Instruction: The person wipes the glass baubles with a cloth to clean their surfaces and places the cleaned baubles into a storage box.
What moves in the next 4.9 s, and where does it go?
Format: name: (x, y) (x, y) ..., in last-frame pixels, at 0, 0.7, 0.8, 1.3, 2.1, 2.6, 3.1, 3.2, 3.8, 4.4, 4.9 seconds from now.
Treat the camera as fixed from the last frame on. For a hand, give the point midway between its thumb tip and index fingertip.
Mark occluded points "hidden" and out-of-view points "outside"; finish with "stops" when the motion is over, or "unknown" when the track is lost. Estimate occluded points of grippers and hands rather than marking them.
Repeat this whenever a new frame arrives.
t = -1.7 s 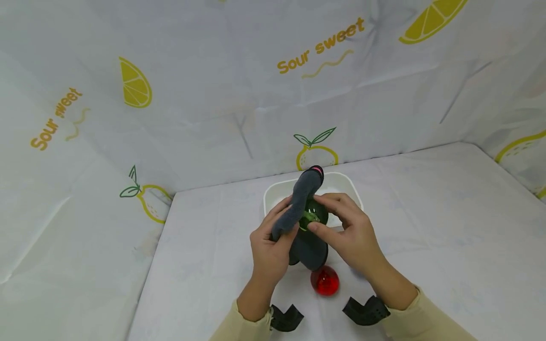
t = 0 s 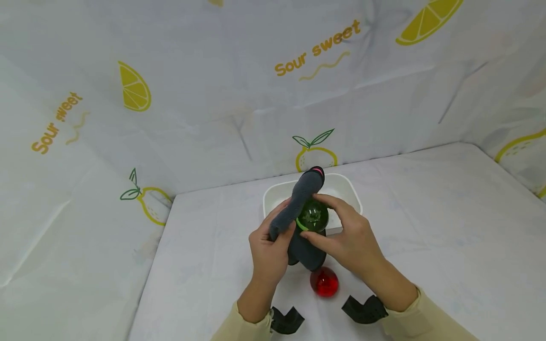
right hand: (316, 216) (313, 218) (314, 216) (318, 214) (307, 226) (317, 220) (317, 217) (318, 216) (318, 215) (315, 220) (319, 215)

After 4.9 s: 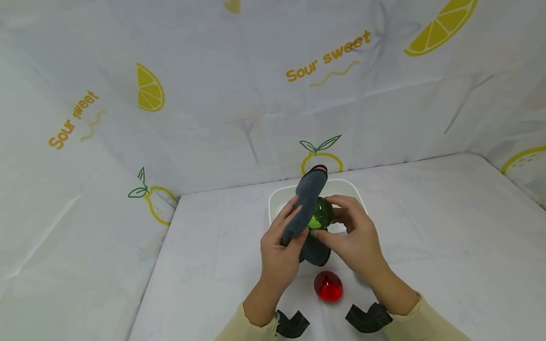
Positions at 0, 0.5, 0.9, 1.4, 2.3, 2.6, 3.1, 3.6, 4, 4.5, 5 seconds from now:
dark gray cleaning cloth: (304, 211) (304, 213) (305, 215) (306, 216) (291, 220) (259, 210) (212, 223) (228, 234) (234, 235) stops
green glass ball: (320, 213) (321, 215) (320, 216) (323, 216) (341, 199) (344, 197) (339, 205) (338, 216) (337, 217) (338, 216) (349, 219)
left hand: (312, 217) (312, 218) (313, 218) (314, 217) (281, 209) (244, 201) (201, 215) (223, 225) (231, 227) stops
right hand: (327, 218) (331, 214) (329, 213) (326, 219) (346, 198) (348, 197) (342, 207) (340, 218) (340, 220) (339, 214) (355, 206)

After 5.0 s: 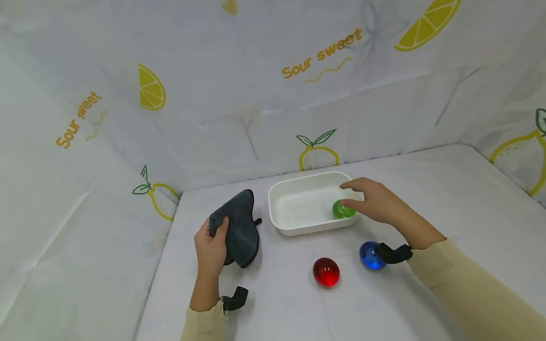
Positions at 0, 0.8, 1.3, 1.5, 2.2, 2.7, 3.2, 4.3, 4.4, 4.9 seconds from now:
dark gray cleaning cloth: (238, 226) (231, 216) (237, 204) (244, 201) (265, 201) (282, 204) (292, 210) (296, 208) stops
blue glass ball: (372, 255) (372, 255) (372, 255) (371, 256) (362, 258) (343, 222) (311, 198) (303, 200) (304, 201) (307, 201)
left hand: (233, 218) (224, 212) (228, 197) (235, 194) (257, 190) (273, 192) (285, 199) (300, 204) (301, 205) (304, 207)
right hand: (350, 197) (376, 241) (375, 251) (377, 255) (373, 261) (361, 224) (329, 205) (315, 209) (317, 209) (322, 206)

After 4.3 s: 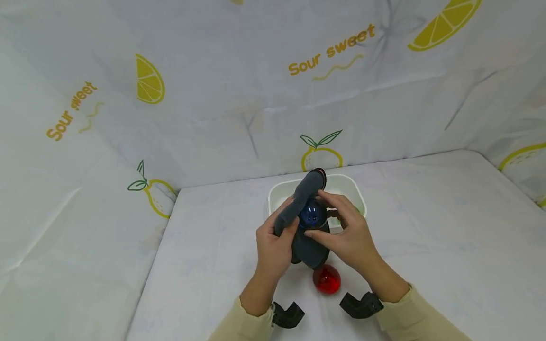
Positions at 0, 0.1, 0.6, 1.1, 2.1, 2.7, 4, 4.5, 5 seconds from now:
blue glass ball: (312, 213) (313, 213) (316, 212) (314, 215) (316, 211) (320, 208) (321, 214) (323, 207) (320, 207)
right hand: (319, 215) (321, 214) (326, 211) (321, 216) (322, 216) (326, 208) (325, 215) (329, 208) (333, 209)

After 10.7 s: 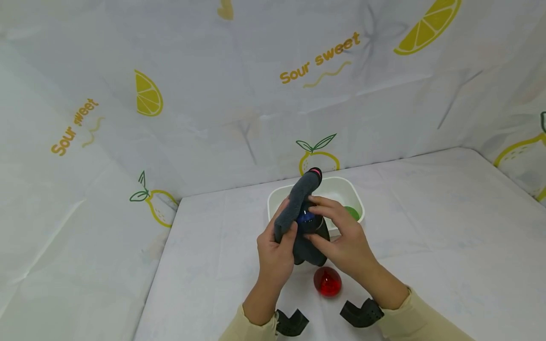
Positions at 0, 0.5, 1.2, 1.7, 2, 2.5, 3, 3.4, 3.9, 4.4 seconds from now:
right hand: (316, 224) (320, 217) (318, 217) (316, 218) (315, 223) (322, 221) (321, 216) (321, 216) (318, 220) (328, 210)

